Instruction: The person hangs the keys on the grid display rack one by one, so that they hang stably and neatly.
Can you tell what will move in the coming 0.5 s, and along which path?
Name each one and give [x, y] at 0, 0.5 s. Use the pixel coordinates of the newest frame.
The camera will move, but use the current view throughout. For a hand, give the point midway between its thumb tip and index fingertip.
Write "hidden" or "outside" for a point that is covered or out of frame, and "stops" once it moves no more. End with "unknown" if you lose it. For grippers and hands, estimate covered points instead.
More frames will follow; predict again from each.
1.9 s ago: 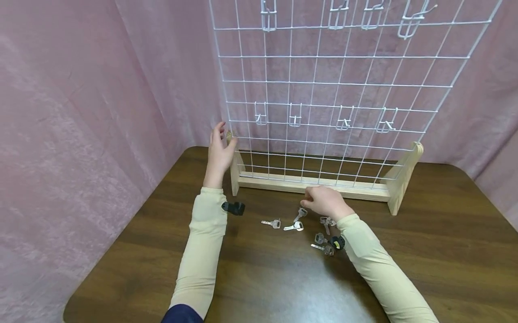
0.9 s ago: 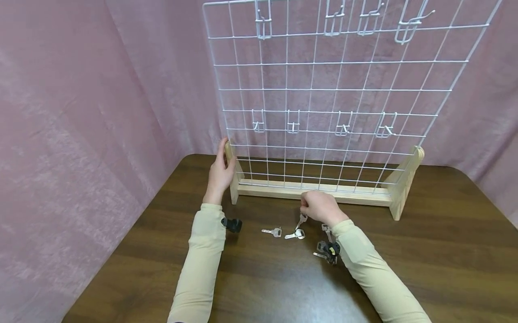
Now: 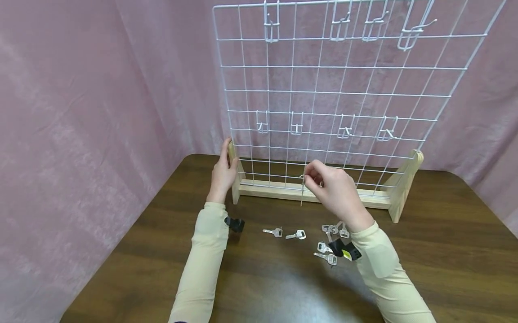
silver key with ring: [303, 191] [301, 151]
right hand: [304, 176] [300, 138]

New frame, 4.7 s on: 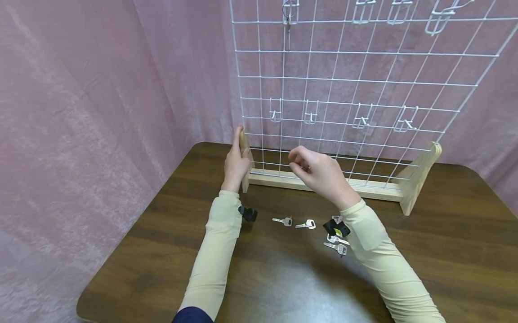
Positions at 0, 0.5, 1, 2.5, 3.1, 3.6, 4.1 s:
silver key with ring: [284, 221] [284, 221] [285, 221] [324, 189] [325, 185] [327, 185] [343, 143]
right hand: [288, 162] [289, 197] [292, 219] [315, 187] [318, 181] [319, 179] [333, 131]

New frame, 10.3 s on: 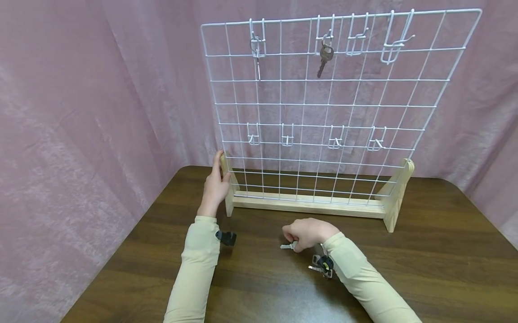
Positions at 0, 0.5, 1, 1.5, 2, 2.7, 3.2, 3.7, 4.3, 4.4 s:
silver key with ring: [291, 245] [290, 243] [290, 241] [291, 226] [295, 220] [322, 181] [346, 116] [362, 61] [363, 56] [363, 56]
right hand: [294, 244] [292, 244] [291, 241] [289, 223] [295, 212] [324, 169] [350, 93] [375, 30] [376, 21] [376, 21]

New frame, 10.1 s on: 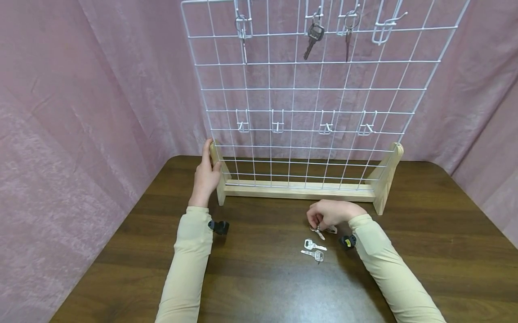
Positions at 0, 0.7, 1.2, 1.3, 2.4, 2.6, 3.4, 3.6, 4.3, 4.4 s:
silver key with ring: [321, 226] [322, 224] [320, 220] [320, 219] [316, 209] [316, 208] [322, 194] [325, 187] [339, 152] [342, 147]
right hand: [317, 226] [319, 222] [317, 214] [317, 212] [313, 204] [312, 202] [319, 184] [321, 176] [338, 136] [342, 129]

